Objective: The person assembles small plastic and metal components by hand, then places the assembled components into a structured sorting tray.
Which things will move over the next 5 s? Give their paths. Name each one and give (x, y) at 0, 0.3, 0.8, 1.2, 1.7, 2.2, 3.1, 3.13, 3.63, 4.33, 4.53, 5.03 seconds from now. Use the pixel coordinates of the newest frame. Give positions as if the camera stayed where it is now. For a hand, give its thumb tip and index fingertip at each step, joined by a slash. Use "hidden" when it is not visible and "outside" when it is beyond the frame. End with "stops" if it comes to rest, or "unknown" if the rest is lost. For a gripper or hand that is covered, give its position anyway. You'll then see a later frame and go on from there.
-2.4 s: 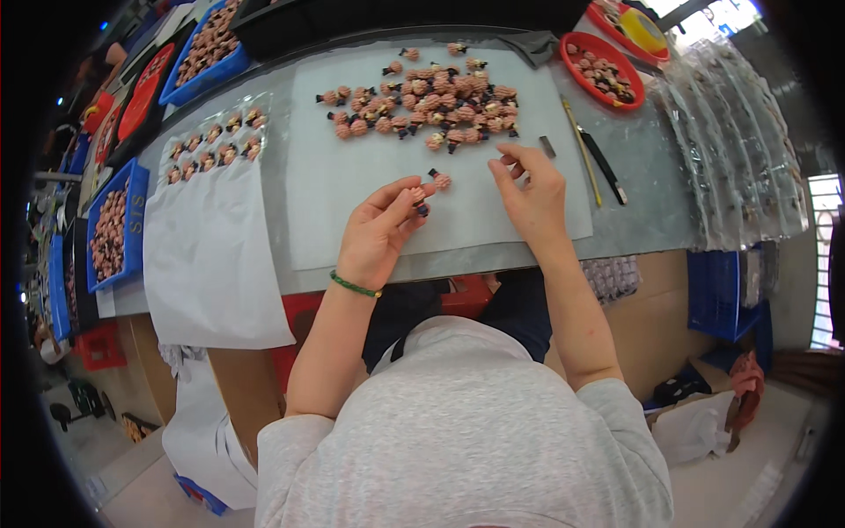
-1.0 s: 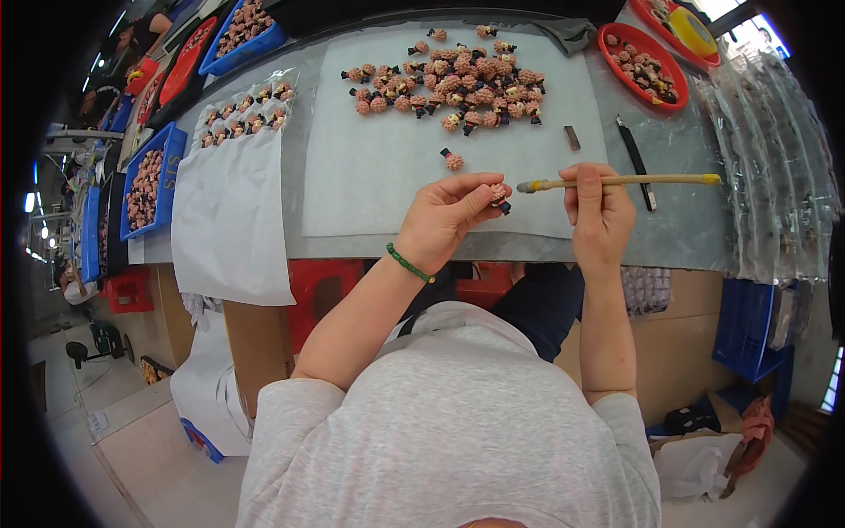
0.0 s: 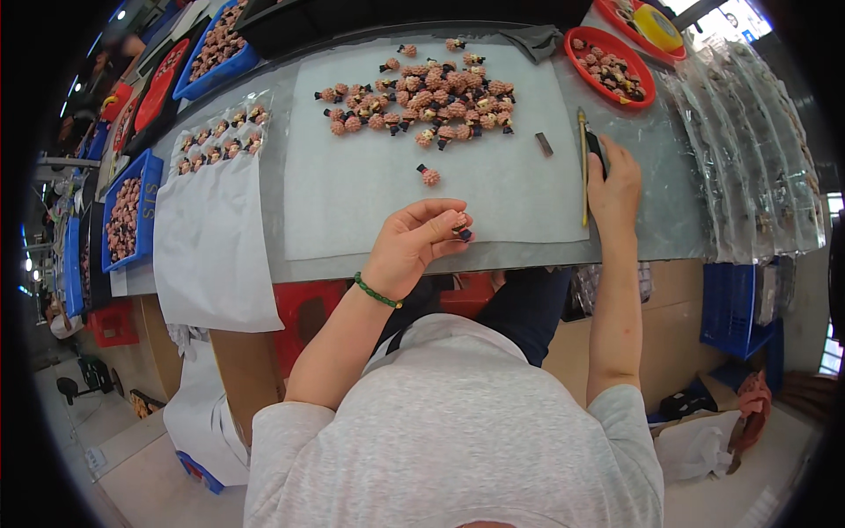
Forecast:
pink-haired figurine: (459, 226) (425, 232) (419, 221) (414, 212) hidden hidden hidden hidden hidden hidden hidden hidden
pink-haired figurine: (429, 176) (430, 173) (444, 201) (449, 208) (437, 218) (249, 164) hidden hidden hidden hidden hidden hidden
pink-haired figurine: hidden hidden hidden hidden hidden hidden hidden hidden (466, 173) (438, 207) (422, 207) (417, 206)
left hand: (446, 213)/(460, 204) (419, 215)/(436, 208) (423, 189)/(438, 189) (433, 206)/(442, 191) (426, 205)/(431, 185) (260, 170)/(252, 147) (194, 179)/(177, 177) (196, 177)/(177, 176) (386, 197)/(388, 179) (423, 201)/(438, 187) (414, 201)/(428, 187) (402, 188)/(412, 180)
right hand: (597, 160)/(598, 140) (444, 174)/(441, 155) (443, 211)/(446, 184) (459, 224)/(470, 191) (443, 211)/(445, 203) (450, 195)/(442, 195) (472, 164)/(472, 149) (488, 151)/(491, 136) (472, 183)/(483, 160) (444, 225)/(457, 201) (435, 216)/(438, 198) (458, 158)/(457, 151)

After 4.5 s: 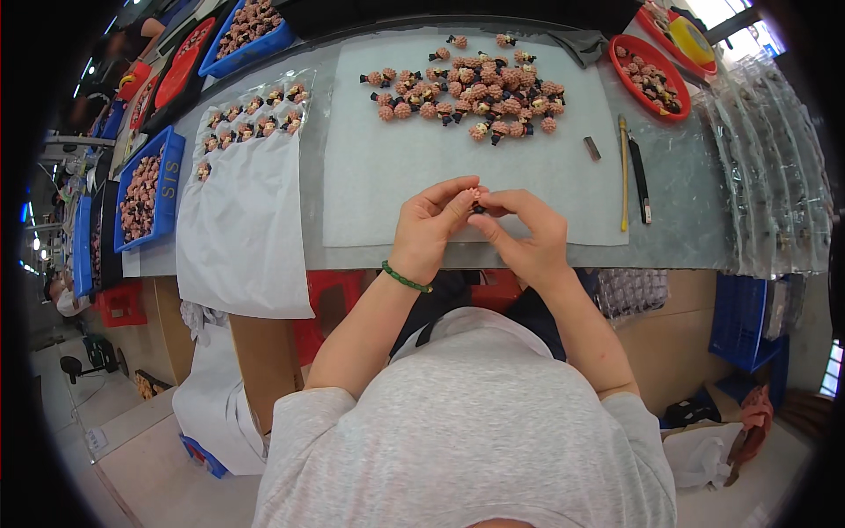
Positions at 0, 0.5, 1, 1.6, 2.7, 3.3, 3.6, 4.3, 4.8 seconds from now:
pink-haired figurine: hidden (505, 146) (494, 201) (490, 214) hidden hidden hidden hidden hidden
pink-haired figurine: (479, 131) (479, 131) (479, 131) (479, 131) (479, 131) (493, 149) (483, 214) (465, 204) (459, 203)
pink-haired figurine: hidden hidden hidden hidden hidden hidden (516, 130) (516, 130) (497, 165)
left hand: (466, 194)/(479, 181) (455, 180)/(463, 173) (484, 197)/(490, 189) (470, 192)/(477, 171) (247, 155)/(222, 152) (380, 190)/(382, 166) (470, 200)/(483, 196) (454, 194)/(468, 180) (459, 186)/(468, 175)
right hand: (487, 211)/(493, 193) (511, 154)/(508, 147) (508, 211)/(514, 186) (498, 208)/(496, 194) (502, 185)/(488, 186) (475, 156)/(485, 146) (474, 219)/(485, 201) (480, 217)/(485, 193) (509, 165)/(505, 146)

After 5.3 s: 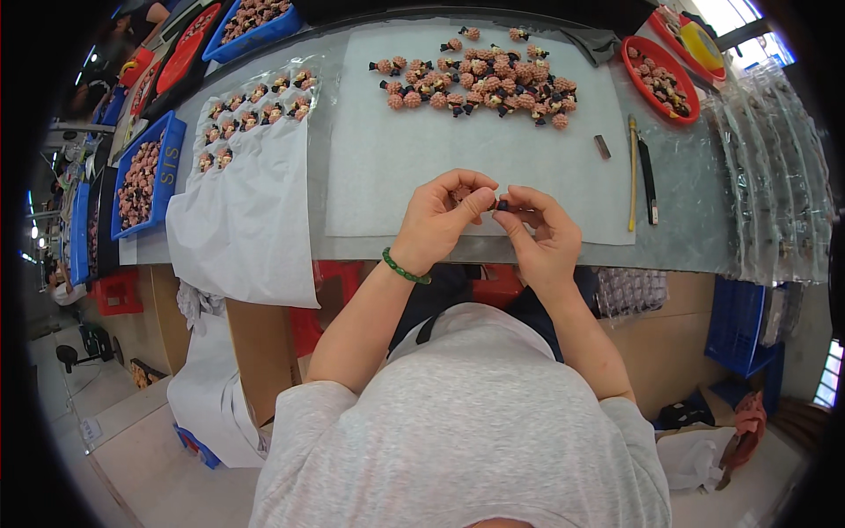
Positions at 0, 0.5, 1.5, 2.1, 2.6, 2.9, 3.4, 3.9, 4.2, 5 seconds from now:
pink-haired figurine: (496, 203) (491, 203) (227, 149) hidden hidden hidden hidden hidden hidden hidden
pile of pink-haired figurines: (486, 82) (486, 82) (486, 82) (486, 82) (486, 82) (486, 84) (491, 93) (481, 99) stops
left hand: (489, 193)/(494, 183) (478, 191)/(485, 176) (246, 143)/(229, 126) (263, 155)/(241, 140) (468, 222)/(462, 160) (516, 233)/(519, 189) (518, 230)/(519, 186) (504, 223)/(502, 194) (491, 210)/(494, 191) (504, 199)/(519, 180)
right hand: (502, 214)/(511, 188) (503, 218)/(513, 192) (522, 182)/(502, 184) (519, 171)/(504, 167) (533, 33)/(531, 20) (515, 43)/(512, 37) (511, 89)/(520, 65) (544, 127)/(550, 100) (534, 204)/(535, 185) (521, 221)/(532, 205)

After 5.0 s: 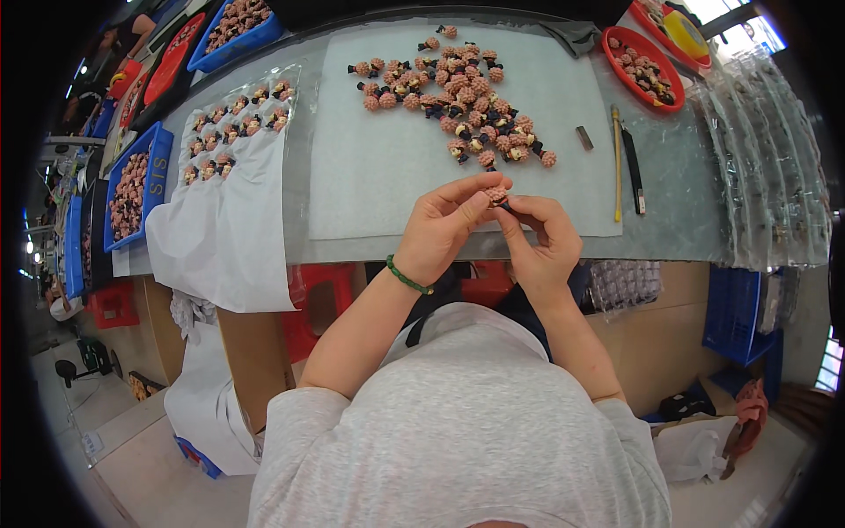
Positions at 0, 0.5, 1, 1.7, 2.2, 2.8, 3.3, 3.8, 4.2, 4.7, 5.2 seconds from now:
pink-haired figurine: (498, 198) (469, 210) (470, 201) (472, 189) hidden hidden hidden hidden hidden hidden hidden
pink-haired figurine: (545, 157) (567, 158) (501, 200) (489, 209) (336, 154) hidden hidden hidden hidden hidden hidden
pink-haired figurine: hidden hidden hidden hidden hidden hidden (519, 137) (479, 202) (474, 198) (464, 195) (458, 196)
left hand: (482, 194)/(496, 174) (468, 182)/(488, 178) (486, 196)/(497, 183) (477, 197)/(477, 168) (355, 159)/(343, 127) (276, 149)/(242, 140) (438, 201)/(435, 163) (466, 186)/(484, 191) (460, 196)/(474, 175) (450, 190)/(466, 172) (464, 176)/(477, 176)
right hand: (501, 216)/(511, 199) (554, 164)/(562, 139) (501, 217)/(507, 191) (499, 209)/(500, 193) (517, 184)/(499, 181) (503, 184)/(494, 176) (518, 144)/(522, 122) (495, 204)/(494, 179) (484, 217)/(500, 187) (493, 194)/(503, 171) (531, 169)/(536, 156)

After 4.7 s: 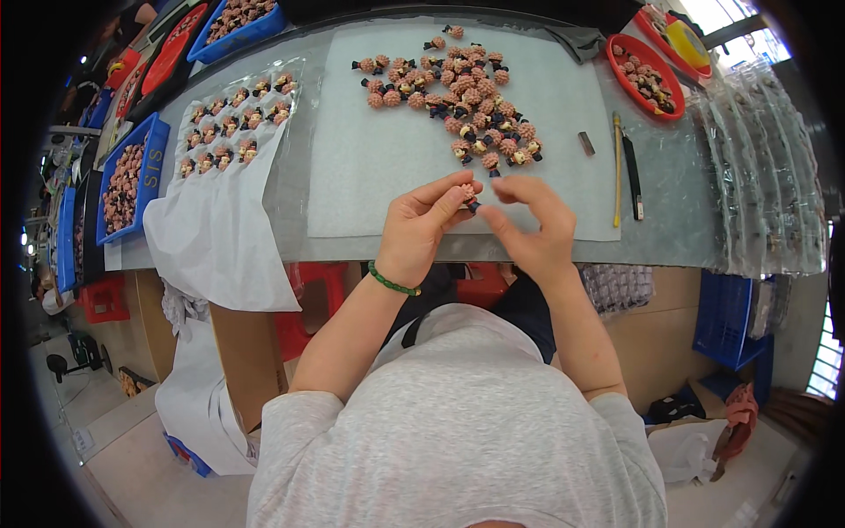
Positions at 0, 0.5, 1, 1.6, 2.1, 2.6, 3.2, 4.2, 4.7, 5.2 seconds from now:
yellow-handled brush: (618, 169) (618, 169) (618, 169) (620, 147) (616, 168) (641, 189) (599, 176) (601, 167) stops
pink-haired figurine: hidden (529, 162) (487, 204) (492, 195) (491, 192) (493, 196) (492, 199) (491, 194) (487, 217) (431, 198)
left hand: (456, 191)/(472, 174) (471, 177)/(482, 178) (479, 197)/(487, 183) (486, 192)/(492, 181) (478, 188)/(487, 173) (478, 192)/(489, 178) (481, 194)/(492, 183) (474, 189)/(483, 172) (461, 186)/(474, 170) (438, 204)/(430, 169)
right hand: (498, 196)/(509, 174) (536, 173)/(541, 160) (496, 222)/(516, 186) (605, 155)/(613, 141) (619, 153)/(624, 139) (614, 163)/(596, 146) (547, 171)/(537, 175) (576, 174)/(580, 146) (498, 214)/(496, 196) (487, 199)/(479, 193)

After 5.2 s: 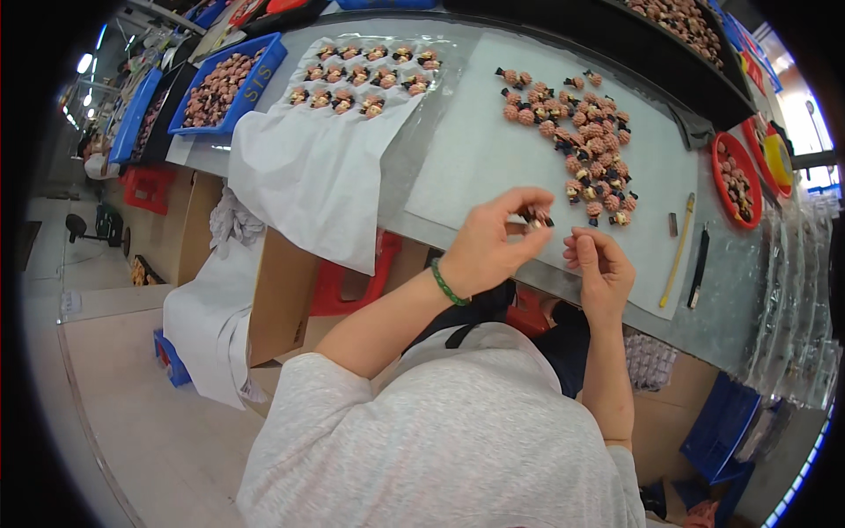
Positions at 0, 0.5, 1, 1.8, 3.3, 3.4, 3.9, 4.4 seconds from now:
pink-haired figurine: (619, 218) (619, 218) (623, 217) (565, 243) (544, 230) (551, 229) hidden hidden
pink-haired figurine: (594, 211) (594, 211) (594, 211) (594, 211) (574, 244) (570, 257) (578, 242) (583, 231)
white tissue paper sheet: (321, 158) (321, 158) (327, 131) (344, 129) stops
left hand: (542, 228)/(545, 194) (413, 120)/(404, 95) (425, 103)/(408, 72) (563, 230)/(572, 221) (565, 237)/(575, 222) (559, 223)/(567, 211) (571, 232)/(583, 229) (577, 221)/(590, 216)
right hand: (581, 240)/(574, 232) (569, 247)/(567, 240) (600, 228)/(611, 218) (559, 266)/(588, 231) (575, 262)/(594, 243) (574, 264)/(589, 248) (594, 255)/(610, 236) (695, 245)/(700, 225)

